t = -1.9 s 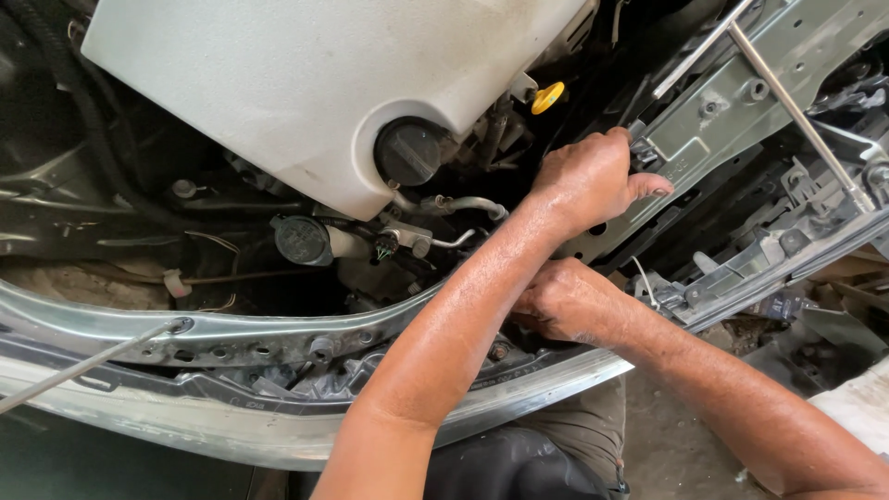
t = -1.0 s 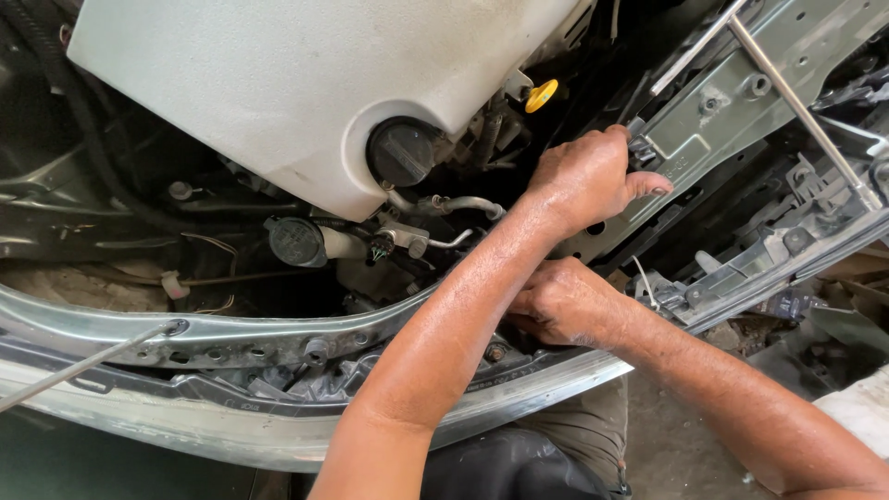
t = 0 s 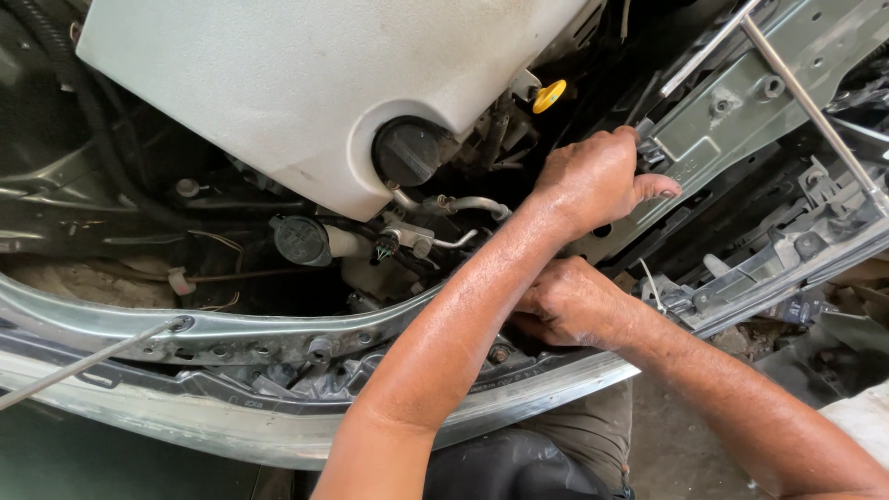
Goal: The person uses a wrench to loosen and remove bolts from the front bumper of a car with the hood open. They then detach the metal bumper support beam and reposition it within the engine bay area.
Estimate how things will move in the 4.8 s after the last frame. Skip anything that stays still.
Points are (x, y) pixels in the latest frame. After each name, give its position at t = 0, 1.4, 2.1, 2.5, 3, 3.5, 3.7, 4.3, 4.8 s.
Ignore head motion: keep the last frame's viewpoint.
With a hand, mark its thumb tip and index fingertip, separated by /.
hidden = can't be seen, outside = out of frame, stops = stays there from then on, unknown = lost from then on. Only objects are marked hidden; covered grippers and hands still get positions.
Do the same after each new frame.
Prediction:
grey-green metal support beam: (792, 67) (787, 63) (788, 60) (786, 65) (797, 66) (754, 33) (762, 7) outside (878, 11)
left hand: (681, 189)/(621, 156) (674, 188)/(615, 148) (676, 188)/(618, 150) (677, 189)/(619, 149) (684, 193)/(625, 152) (640, 165)/(579, 139) (646, 139)/(586, 138) (721, 197)/(708, 94) (745, 152)/(715, 36)
right hand: (520, 321)/(496, 305) (518, 322)/(494, 308) (520, 323)/(497, 308) (522, 322)/(505, 306) (522, 321)/(503, 305) (492, 320)/(485, 299) (489, 323)/(494, 304) (503, 344)/(501, 328) (491, 341)/(481, 325)

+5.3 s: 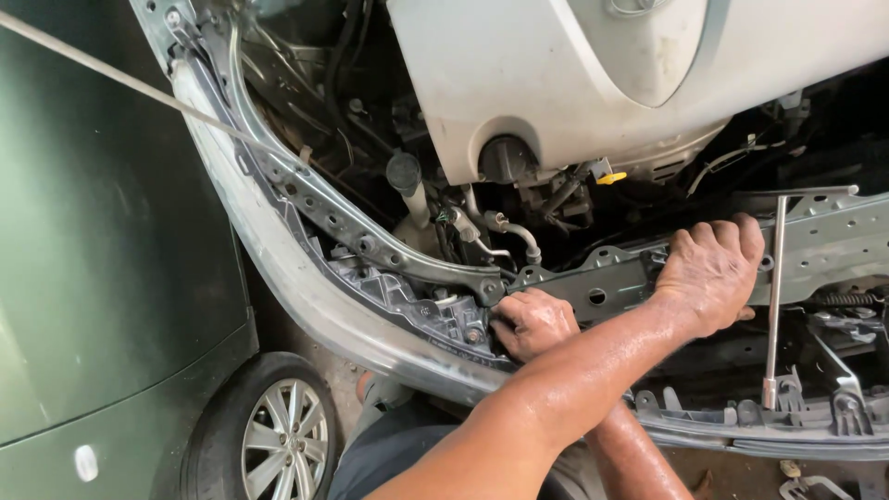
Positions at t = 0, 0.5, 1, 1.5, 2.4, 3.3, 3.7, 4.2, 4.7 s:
left hand: (746, 316)/(738, 218) (740, 307)/(735, 216) (738, 295)/(738, 220) (745, 261)/(747, 215) (749, 263)/(748, 215) (747, 251)/(748, 206) stops

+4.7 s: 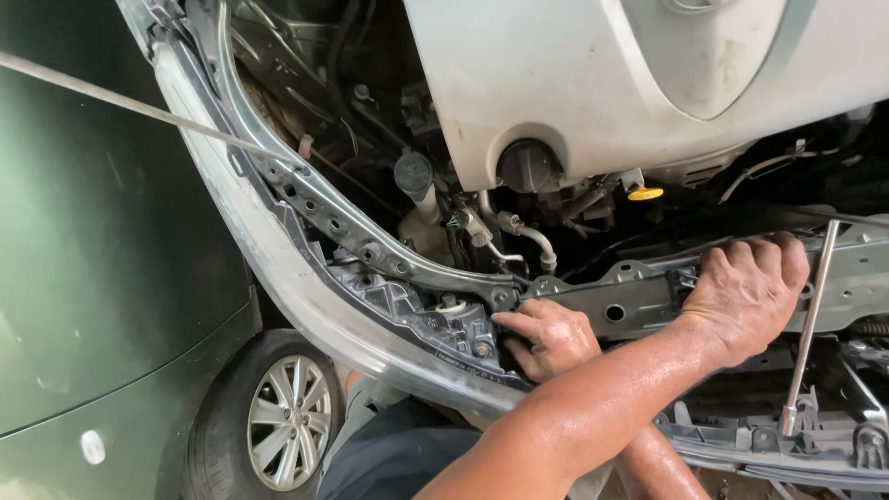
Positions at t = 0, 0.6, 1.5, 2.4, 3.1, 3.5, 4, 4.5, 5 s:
grey-green metal support beam: (856, 281) (861, 280) (864, 279) (860, 284) (861, 284) (867, 285) (869, 286) stops
left hand: (771, 285)/(777, 237) (773, 285)/(778, 237) (779, 285)/(781, 237) (757, 294)/(762, 248) (755, 296)/(764, 245) (766, 293)/(770, 247) (768, 297)/(773, 248) stops
right hand: (511, 346)/(502, 318) (517, 342)/(507, 328) (511, 343)/(512, 332) (499, 323)/(518, 332) (500, 328)/(520, 331) (504, 337)/(499, 326) (504, 343)/(509, 333) (506, 343)/(502, 327) (507, 347)/(501, 323)

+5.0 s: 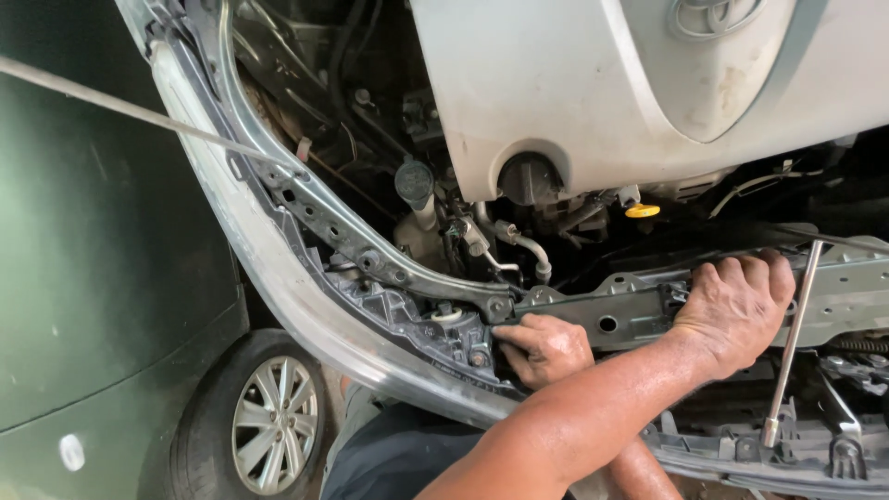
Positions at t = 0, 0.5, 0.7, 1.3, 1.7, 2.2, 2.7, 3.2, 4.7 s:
grey-green metal support beam: (853, 294) (857, 302) (858, 300) (864, 303) (862, 305) (858, 302) (878, 289) (861, 349) outside
left hand: (757, 303)/(763, 255) (756, 313)/(765, 260) (759, 311)/(768, 260) (752, 312)/(762, 261) (754, 315)/(766, 262) (754, 313)/(765, 259) (761, 342)/(767, 259) (744, 377)/(772, 304) outside/(421, 442)
right hand: (505, 351)/(499, 328) (502, 347)/(508, 340) (501, 343)/(513, 340) (504, 341)/(501, 322) (502, 347)/(502, 336) (498, 335)/(517, 343) (500, 346)/(519, 349) (498, 369)/(496, 352) outside

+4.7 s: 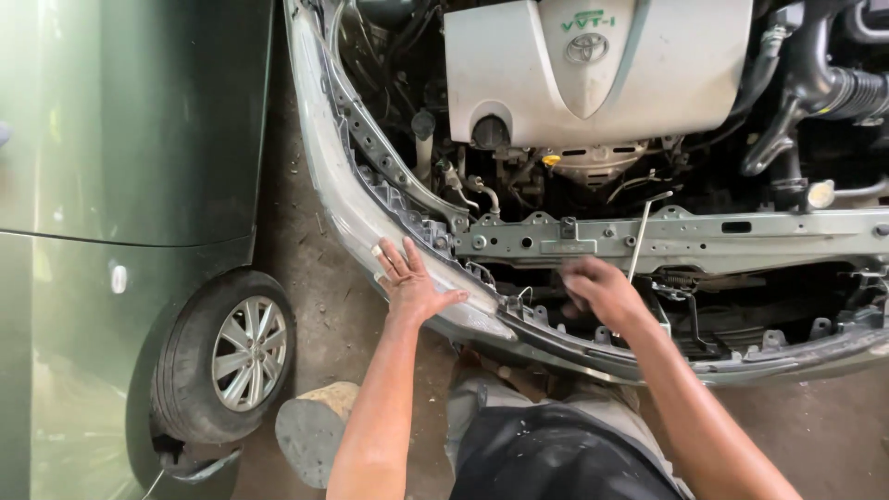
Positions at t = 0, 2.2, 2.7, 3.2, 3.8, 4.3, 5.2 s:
grey-green metal support beam: (688, 237) (620, 199) (635, 194) (666, 174) (664, 183) (632, 202) (638, 195)
left hand: (466, 297)/(400, 236) (521, 243)/(525, 193) (522, 228)/(523, 183) (517, 231)/(510, 174) (518, 235)/(511, 177) (513, 238)/(505, 175) (516, 204)/(484, 202)

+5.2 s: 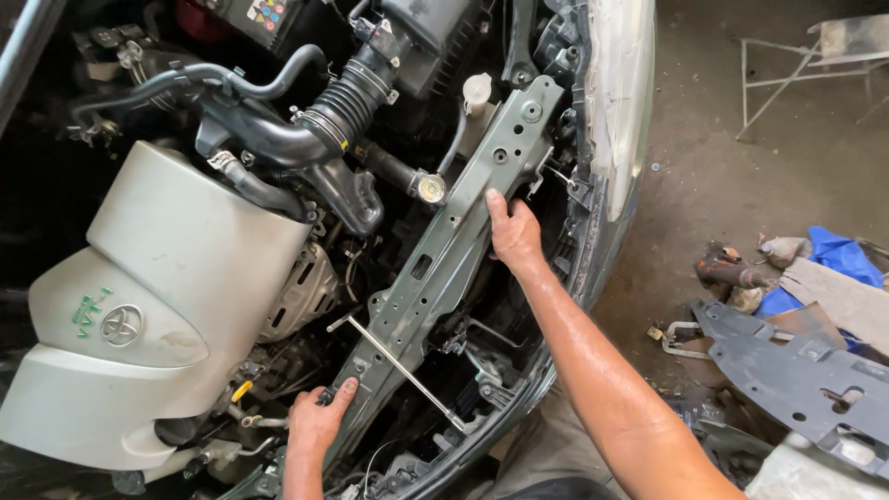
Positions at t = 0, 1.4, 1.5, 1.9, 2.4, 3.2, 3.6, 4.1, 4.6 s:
T-handle socket wrench: (406, 374) (406, 374) (406, 374) (448, 351) outside outside outside outside outside
grey-green metal support beam: (424, 285) (435, 274) (431, 269) (535, 265) stops
left hand: (351, 384)/(333, 398) (480, 259)/(424, 213) (479, 264)/(421, 216) (412, 405)/(359, 384) outside outside outside outside outside
right hand: (493, 195)/(498, 215) (705, 204)/(683, 200) (727, 192)/(717, 191) (489, 390)/(499, 339) outside/(560, 472) outside outside outside outside

